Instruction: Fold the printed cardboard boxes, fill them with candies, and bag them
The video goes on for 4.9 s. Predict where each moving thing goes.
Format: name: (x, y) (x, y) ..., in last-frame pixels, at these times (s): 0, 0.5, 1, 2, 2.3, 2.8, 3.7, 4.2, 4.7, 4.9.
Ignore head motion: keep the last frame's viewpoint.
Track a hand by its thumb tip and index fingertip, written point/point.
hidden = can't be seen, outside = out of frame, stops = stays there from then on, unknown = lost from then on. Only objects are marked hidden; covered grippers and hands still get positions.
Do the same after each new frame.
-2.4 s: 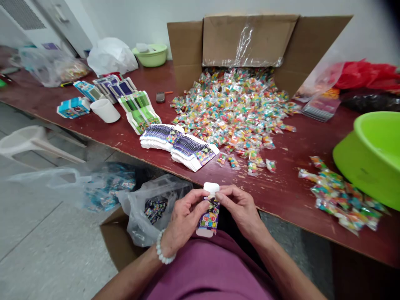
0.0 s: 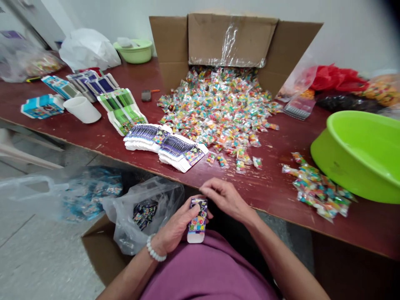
purple printed candy box: (198, 217) (165, 238) (186, 209) (187, 220) (186, 222) (187, 220) (170, 210) hidden hidden hidden
purple printed candy box: hidden hidden hidden hidden hidden (191, 157) (191, 157) (194, 155) (193, 157) (187, 186)
small clear candy packet: (223, 162) (220, 165) (194, 204) hidden hidden hidden hidden hidden hidden hidden
left hand: (200, 205)/(206, 201) (170, 239)/(173, 230) (190, 218)/(192, 209) (188, 198)/(199, 197) (187, 201)/(195, 196) (185, 190)/(200, 188) (167, 191)/(175, 186) (150, 199)/(151, 191) (153, 190)/(153, 179) (175, 192)/(184, 182)
right hand: (204, 188)/(202, 190) (224, 167)/(227, 167) (200, 201)/(197, 204) (193, 199)/(198, 187) (192, 206)/(192, 197) (190, 206)/(192, 206) (168, 227)/(166, 195) (194, 159)/(206, 150) (204, 150)/(210, 154) (198, 166)/(204, 167)

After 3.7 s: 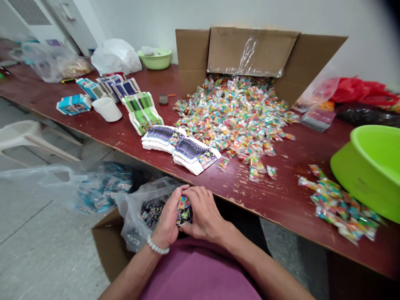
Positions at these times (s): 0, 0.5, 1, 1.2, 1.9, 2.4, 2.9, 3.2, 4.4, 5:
purple printed candy box: (206, 159) (207, 158) (209, 160) (205, 187) (203, 199) (208, 196) (208, 212) (203, 213) (194, 225) (193, 207)
small clear candy packet: (224, 163) (224, 163) (224, 163) (224, 163) (224, 163) (224, 163) (224, 163) (224, 163) (223, 163) (208, 189)
left hand: (182, 191)/(189, 187) (164, 198)/(164, 189) (169, 188)/(169, 178) (194, 192)/(200, 184) (221, 208)/(220, 206) (211, 201)/(196, 179) (209, 202)/(201, 188) (198, 189)/(212, 210) (198, 222)/(197, 215) (200, 210)/(200, 203)
right hand: (181, 227)/(181, 194) (207, 162)/(219, 155) (220, 154)/(225, 158) (218, 169)/(221, 170) (206, 195)/(198, 192) (214, 189)/(216, 177) (211, 194)/(213, 188) (209, 195)/(209, 199) (223, 163)/(222, 156) (209, 190)/(211, 181)

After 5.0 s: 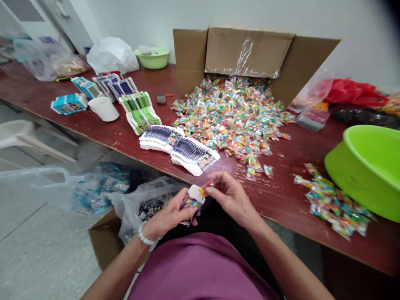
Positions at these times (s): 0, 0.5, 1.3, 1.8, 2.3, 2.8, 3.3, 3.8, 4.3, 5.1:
purple printed candy box: (191, 206) (195, 209) (198, 211) (197, 212) (178, 207) hidden hidden hidden hidden hidden
purple printed candy box: hidden hidden hidden (206, 160) (206, 160) (208, 158) (199, 208) (201, 204) (208, 196) (207, 207)
left hand: (198, 209)/(198, 201) (192, 188)/(205, 198) (196, 185)/(209, 190) (198, 188)/(204, 190) (175, 189)/(181, 187) (168, 193)/(168, 186) (204, 214)/(216, 203) (218, 213)/(216, 207) (206, 196)/(193, 177) (207, 199)/(205, 187)
right hand: (207, 189)/(208, 180) (211, 190)/(210, 182) (203, 196)/(201, 197) (195, 221)/(196, 198) (188, 206)/(193, 174) (207, 161)/(218, 154) (209, 184)/(209, 183) (203, 200)/(198, 191) (214, 186)/(216, 173) (213, 190)/(213, 191)

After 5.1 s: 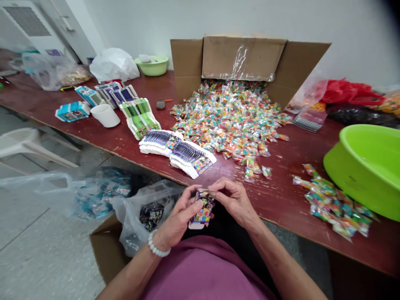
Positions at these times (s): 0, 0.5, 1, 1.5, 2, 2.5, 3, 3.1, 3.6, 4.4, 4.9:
purple printed candy box: (202, 209) (200, 213) (203, 215) (184, 220) (186, 197) (205, 220) (201, 219) (201, 222) (197, 221) (188, 217) (170, 213)
small clear candy packet: (266, 172) (266, 172) (266, 172) (272, 171) (215, 204) (212, 204) hidden hidden hidden hidden hidden
left hand: (204, 202)/(202, 190) (196, 192)/(210, 209) unknown
right hand: (210, 192)/(209, 194) (203, 194)/(207, 197) (209, 196)/(207, 202) (264, 171)/(266, 167) (220, 198)/(222, 192) (212, 201)/(213, 193) (215, 200)/(213, 191) (210, 206)/(208, 195) (207, 207)/(204, 207) (186, 231)/(188, 200) (184, 204)/(191, 176)

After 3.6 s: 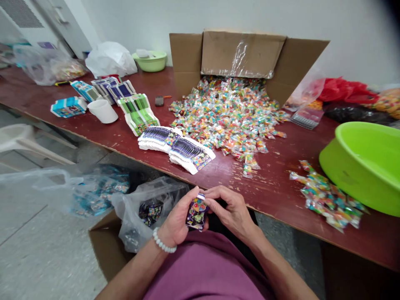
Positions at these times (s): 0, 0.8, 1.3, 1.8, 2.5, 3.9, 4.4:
purple printed candy box: (197, 213) (189, 210) (171, 209) hidden hidden hidden hidden
purple printed candy box: hidden (200, 159) (200, 159) (201, 158) (198, 194) (203, 205) (200, 208)
left hand: (198, 187)/(209, 196) (190, 190)/(196, 190) (172, 193)/(173, 189) (168, 196)/(166, 186) (210, 212)/(214, 203) (205, 201)/(202, 188) (202, 201)/(198, 186)
right hand: (206, 200)/(204, 201) (186, 224)/(188, 194) (184, 198)/(191, 171) (203, 161)/(215, 155) (201, 187)/(201, 174) (207, 185)/(205, 187) (204, 187)/(205, 186)

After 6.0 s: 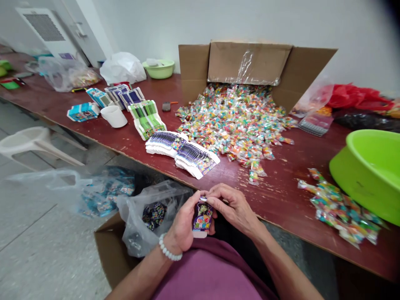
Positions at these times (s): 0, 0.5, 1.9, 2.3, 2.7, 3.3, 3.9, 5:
purple printed candy box: (202, 217) (202, 216) (207, 210) (213, 218) (209, 220) (205, 217) (204, 219) (193, 209)
small clear candy packet: (253, 178) (253, 178) (235, 190) (224, 205) hidden hidden hidden hidden
left hand: (200, 190)/(212, 195) (200, 190)/(213, 200) (211, 218)/(216, 206) (219, 208)/(225, 208) (212, 199)/(219, 203) (205, 190)/(218, 198) (206, 193)/(218, 201) (193, 190)/(198, 189)
right hand: (208, 201)/(206, 204) (206, 196)/(206, 202) (243, 188)/(243, 191) (224, 198)/(226, 198) (214, 203)/(213, 199) (208, 203)/(209, 201) (208, 202)/(209, 206) (190, 223)/(193, 190)

